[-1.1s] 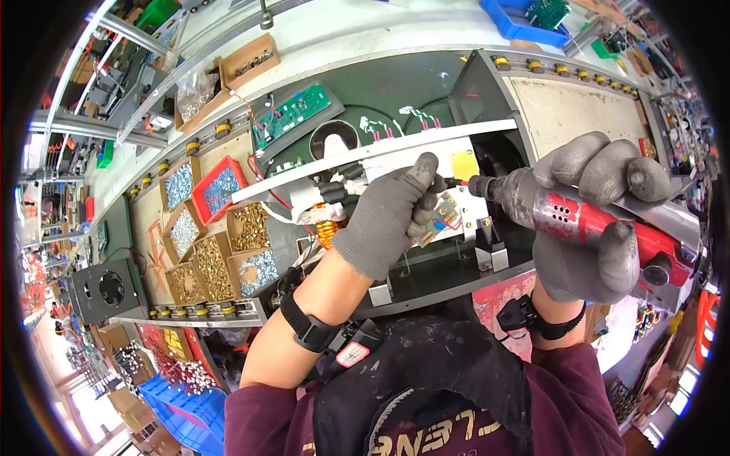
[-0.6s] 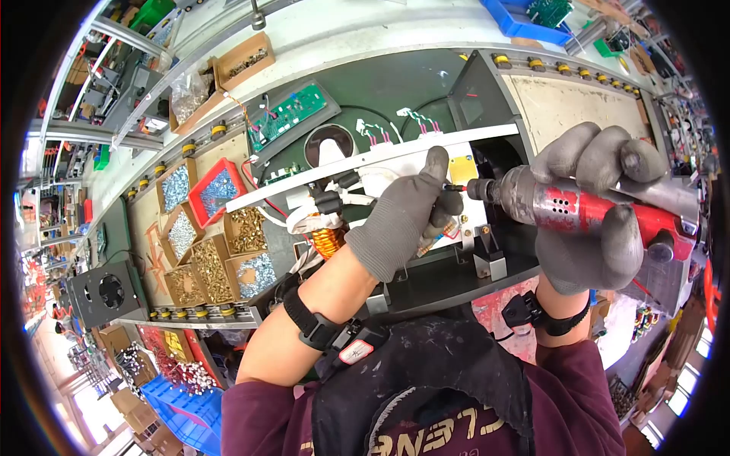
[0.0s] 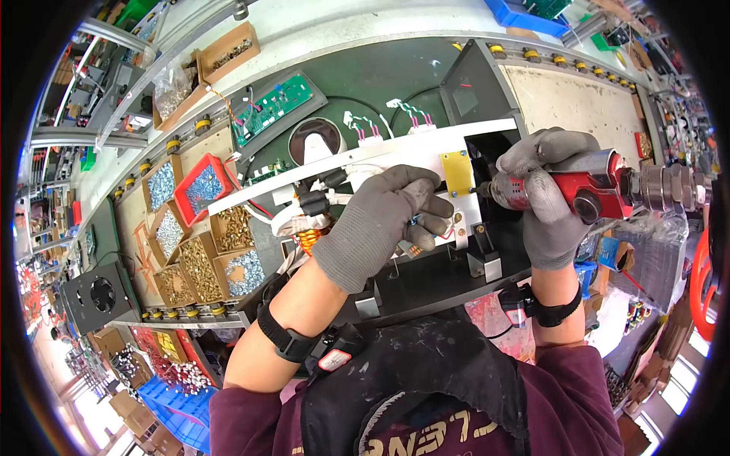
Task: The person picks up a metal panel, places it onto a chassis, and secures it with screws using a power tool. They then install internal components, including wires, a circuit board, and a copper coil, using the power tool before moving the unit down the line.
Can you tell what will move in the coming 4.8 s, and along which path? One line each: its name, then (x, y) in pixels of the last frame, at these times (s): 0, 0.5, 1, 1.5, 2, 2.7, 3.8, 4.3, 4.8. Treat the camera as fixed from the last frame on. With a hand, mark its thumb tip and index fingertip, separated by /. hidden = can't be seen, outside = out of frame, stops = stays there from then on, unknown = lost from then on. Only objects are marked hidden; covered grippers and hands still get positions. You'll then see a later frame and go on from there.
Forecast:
red pneumatic screwdriver: (573, 190) (571, 183) (586, 253) (548, 129) (536, 121) (557, 142) (606, 203) (514, 318) (477, 317)
metal chassis with copper coil and wiring: (394, 228) (394, 228) (394, 228) (394, 228) (394, 228) (394, 228) (394, 228) (389, 212) (446, 197)
left hand: (429, 181)/(437, 188) (414, 167)/(426, 174) (426, 160)/(438, 196) (401, 167)/(420, 199) (398, 175)/(418, 201) (401, 180)/(419, 200) (224, 256)/(235, 255) (274, 280)/(265, 281) (319, 269)/(304, 268)
right hand: (526, 176)/(548, 144) (529, 180)/(542, 141) (626, 296)/(649, 191) (495, 116)/(512, 74) (472, 116)/(485, 86) (531, 124)/(545, 85) (633, 210)/(638, 145) (505, 317)/(522, 310) (467, 315)/(474, 311)

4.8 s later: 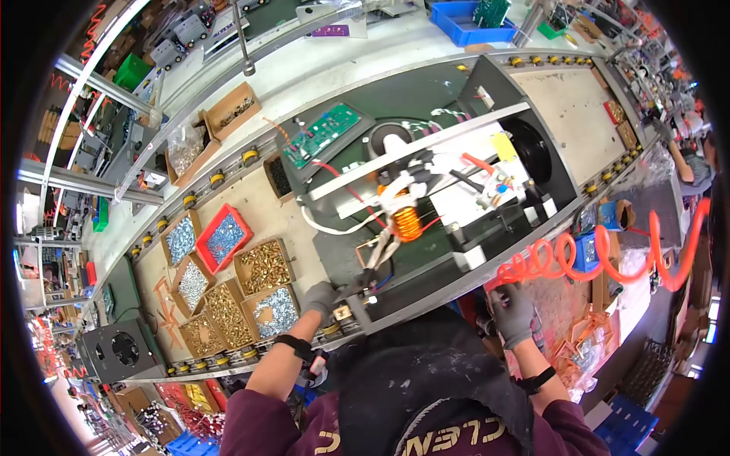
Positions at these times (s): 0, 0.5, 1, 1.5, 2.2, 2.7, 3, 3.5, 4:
red pneumatic screwdriver: (502, 298) hidden hidden hidden hidden hidden hidden hidden (334, 392)
metal chassis with copper coil and wiring: (447, 199) (528, 154) (559, 133) (421, 231) stops
gray metal chassis with fan and heat sink: (117, 349) (117, 349) (117, 349) (117, 349) (124, 352) (150, 359) (176, 343) (203, 330) (200, 327)
left hand: (347, 292)/(332, 296) (361, 243)/(374, 239) (278, 279)/(280, 270) (171, 333)/(169, 330) (169, 347)/(165, 350) (217, 365)/(219, 359) (216, 370)/(206, 365) (249, 369)/(246, 364) (244, 381)/(247, 378)
right hand: (492, 298)/(498, 293) (451, 270)/(458, 236) (508, 202)/(516, 185) (378, 246)/(375, 218) (299, 247)/(288, 226) (277, 312)/(268, 295) (314, 317)/(313, 305) (338, 314)/(340, 307) (308, 307)/(313, 298)

